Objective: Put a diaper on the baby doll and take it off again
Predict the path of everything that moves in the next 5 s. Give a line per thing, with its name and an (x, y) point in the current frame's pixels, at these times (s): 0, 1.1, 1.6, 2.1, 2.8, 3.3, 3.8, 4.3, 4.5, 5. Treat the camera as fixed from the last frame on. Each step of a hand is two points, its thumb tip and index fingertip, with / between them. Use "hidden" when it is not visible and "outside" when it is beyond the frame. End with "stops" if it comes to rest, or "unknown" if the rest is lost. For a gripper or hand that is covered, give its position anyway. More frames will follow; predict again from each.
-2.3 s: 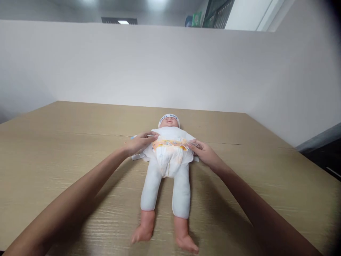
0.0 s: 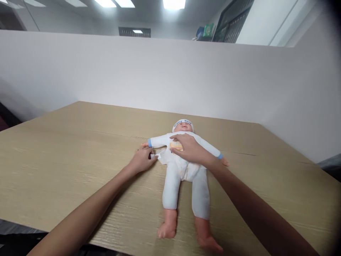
left hand: (157, 156)/(151, 157) (182, 142)/(180, 150) (176, 144)/(171, 141) (183, 186)/(177, 184) (182, 176)/(178, 174) (181, 176)/(176, 176) (182, 175)/(173, 165) (184, 172)/(182, 170) (183, 172)/(180, 168) (185, 173)/(184, 168)
right hand: (172, 148)/(169, 139) (176, 150)/(175, 137) (183, 144)/(177, 138) (195, 187)/(196, 190) (189, 184)/(189, 180) (190, 182)/(191, 180) (192, 180)/(194, 179) (191, 182)/(192, 179) (192, 180)/(194, 176) (192, 177)/(198, 187)

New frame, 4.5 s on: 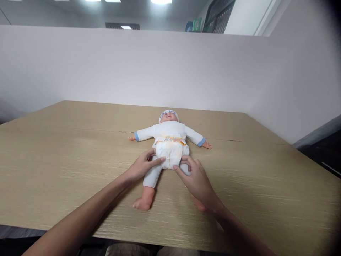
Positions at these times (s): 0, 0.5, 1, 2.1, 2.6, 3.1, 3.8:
baby doll in white outfit: (170, 139) (170, 141) (170, 138) outside outside outside outside
white diaper with orange waistband: (170, 151) (171, 153) (172, 152) hidden outside outside outside
left hand: (167, 158)/(165, 156) (168, 158)/(169, 155) (159, 155)/(159, 154) outside/(174, 245) outside unknown
right hand: (176, 165)/(179, 162) (176, 162)/(182, 172) (187, 164)/(185, 163) (240, 234)/(213, 206) unknown

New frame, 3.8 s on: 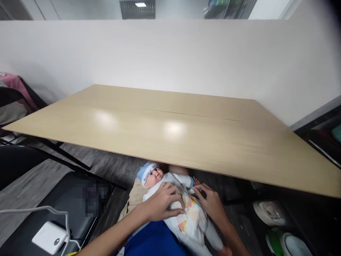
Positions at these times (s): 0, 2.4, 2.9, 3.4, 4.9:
baby doll in white outfit: (178, 206) (168, 201) (168, 201) (166, 201) (161, 212)
white diaper with orange waistband: (191, 217) hidden (190, 189) (189, 189) (185, 171)
left hand: (186, 216)/(183, 207) (202, 232)/(206, 212) (198, 236)/(200, 215) (202, 233)/(198, 213) (136, 221)/(131, 192)

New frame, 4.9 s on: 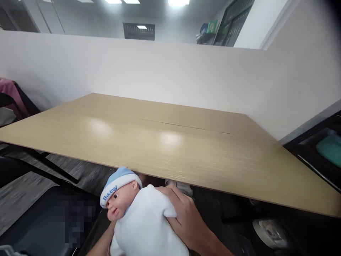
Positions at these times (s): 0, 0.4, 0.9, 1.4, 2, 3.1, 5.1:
baby doll in white outfit: (155, 238) (185, 218) (187, 191) (182, 156) (180, 130) (180, 120) (181, 120)
white diaper with orange waistband: (182, 188) (182, 188) (182, 188) (182, 188) hidden hidden (189, 199)
left hand: (124, 249)/(121, 211) (146, 198)/(152, 177) (145, 176)/(155, 161) (154, 150)/(150, 144) (160, 127)/(157, 121) (158, 120)/(156, 115) (189, 236)/(184, 213)
right hand: (168, 208)/(154, 192) (204, 181)/(193, 166) (210, 180)/(210, 169) (207, 161)/(207, 153) (199, 135)/(199, 130) (200, 127)/(201, 120) (200, 222)/(202, 226)

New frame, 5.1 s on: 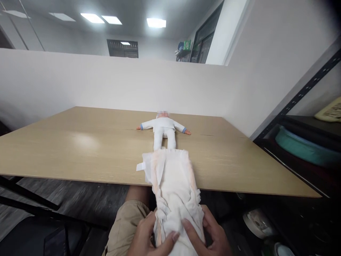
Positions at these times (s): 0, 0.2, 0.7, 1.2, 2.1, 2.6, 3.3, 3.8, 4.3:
baby doll in white outfit: (164, 128) (164, 128) (164, 128) (164, 128) (163, 123) (162, 114) (162, 120) (163, 126) (163, 127)
white diaper with orange waistband: (174, 199) (169, 191) (167, 193) (165, 183) (165, 171) (164, 159) (163, 144) stops
left hand: (175, 233)/(172, 214) (169, 207)/(169, 198) (168, 212)/(168, 205) (153, 154)/(159, 147) (176, 132)/(179, 127) (171, 115)/(175, 110) (171, 129)/(174, 123) (148, 148)/(156, 143) (146, 149)/(155, 148)
right hand: (183, 217)/(187, 222) (174, 201)/(177, 205) (161, 176)/(161, 162) (159, 174)/(159, 162) (159, 166)/(158, 154) unknown

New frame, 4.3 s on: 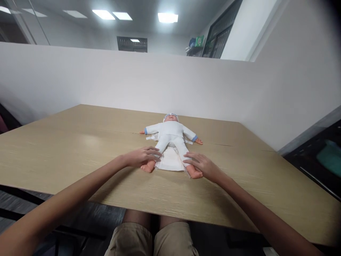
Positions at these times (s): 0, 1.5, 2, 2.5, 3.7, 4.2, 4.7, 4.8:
white diaper with orange waistband: (171, 157) (172, 138) (171, 148) (171, 153) (171, 150) (169, 148) stops
left hand: (150, 162)/(161, 161) (170, 124)/(170, 126) (164, 130)/(162, 134) (184, 143)/(183, 141) (183, 148)/(183, 133) (151, 145)/(149, 143) (151, 139)/(150, 138) (155, 135)/(154, 134)
right hand: (194, 164)/(184, 163) (179, 129)/(176, 131) (184, 139)/(183, 141) (189, 152)/(194, 155) (182, 143)/(180, 141) (168, 140)/(166, 139) (161, 141)/(161, 138) (161, 141)/(161, 135)

